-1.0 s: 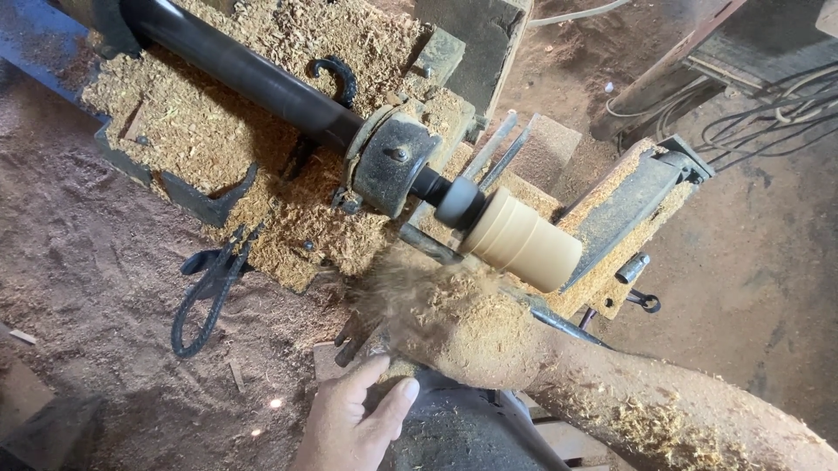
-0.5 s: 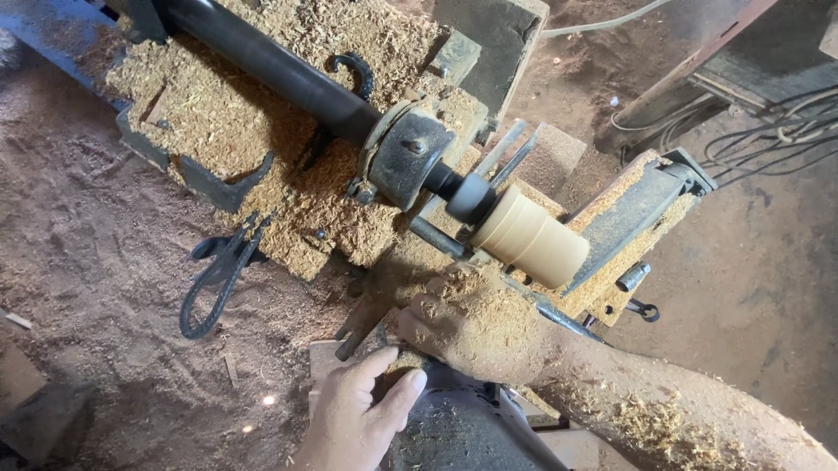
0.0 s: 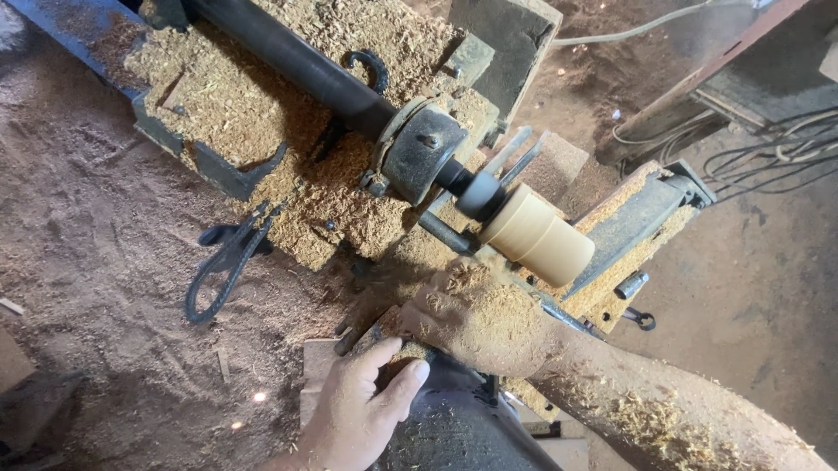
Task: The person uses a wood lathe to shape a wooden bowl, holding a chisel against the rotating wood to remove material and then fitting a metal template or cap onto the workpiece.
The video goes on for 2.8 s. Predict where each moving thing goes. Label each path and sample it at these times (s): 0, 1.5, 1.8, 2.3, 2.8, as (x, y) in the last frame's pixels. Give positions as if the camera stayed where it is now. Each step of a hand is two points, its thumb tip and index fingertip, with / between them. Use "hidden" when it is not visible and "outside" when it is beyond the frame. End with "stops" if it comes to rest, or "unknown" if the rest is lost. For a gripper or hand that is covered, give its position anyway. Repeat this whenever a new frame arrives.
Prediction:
left hand: (423, 366)/(416, 345) (422, 371)/(408, 345) (423, 372)/(421, 386) (413, 375)/(414, 391) (418, 375)/(419, 380)
right hand: (478, 262)/(462, 268) (493, 288)/(477, 272) (470, 267)/(481, 286) (498, 282)/(465, 270) (468, 270)/(459, 270)

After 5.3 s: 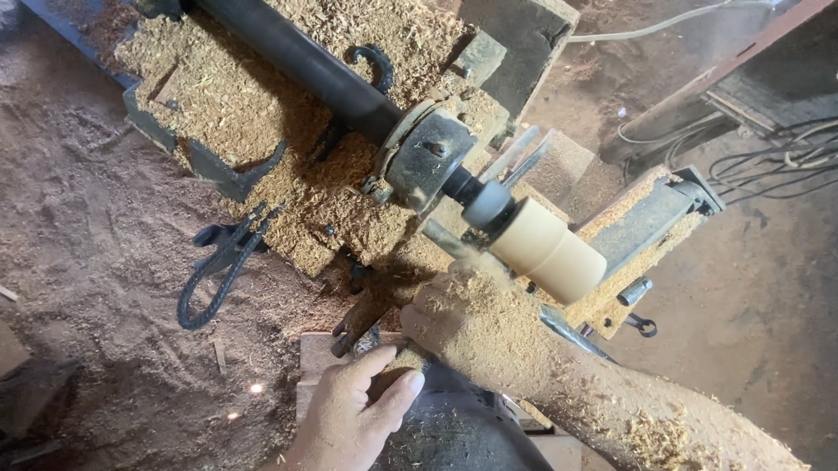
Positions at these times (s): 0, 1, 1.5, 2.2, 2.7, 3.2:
woodturning chisel: (410, 358) (414, 360) (414, 361) (363, 361) (352, 351) (351, 348)
left hand: (416, 376)/(408, 395) (425, 379)/(414, 402) (419, 379)/(413, 403) (368, 348)/(376, 362) (364, 331)/(324, 375) (365, 328)/(317, 367)
right hand: (487, 277)/(462, 276) (455, 275)/(450, 268) (464, 293)/(447, 287) (372, 352)/(345, 330) (368, 351)/(347, 321) (360, 349)/(343, 318)

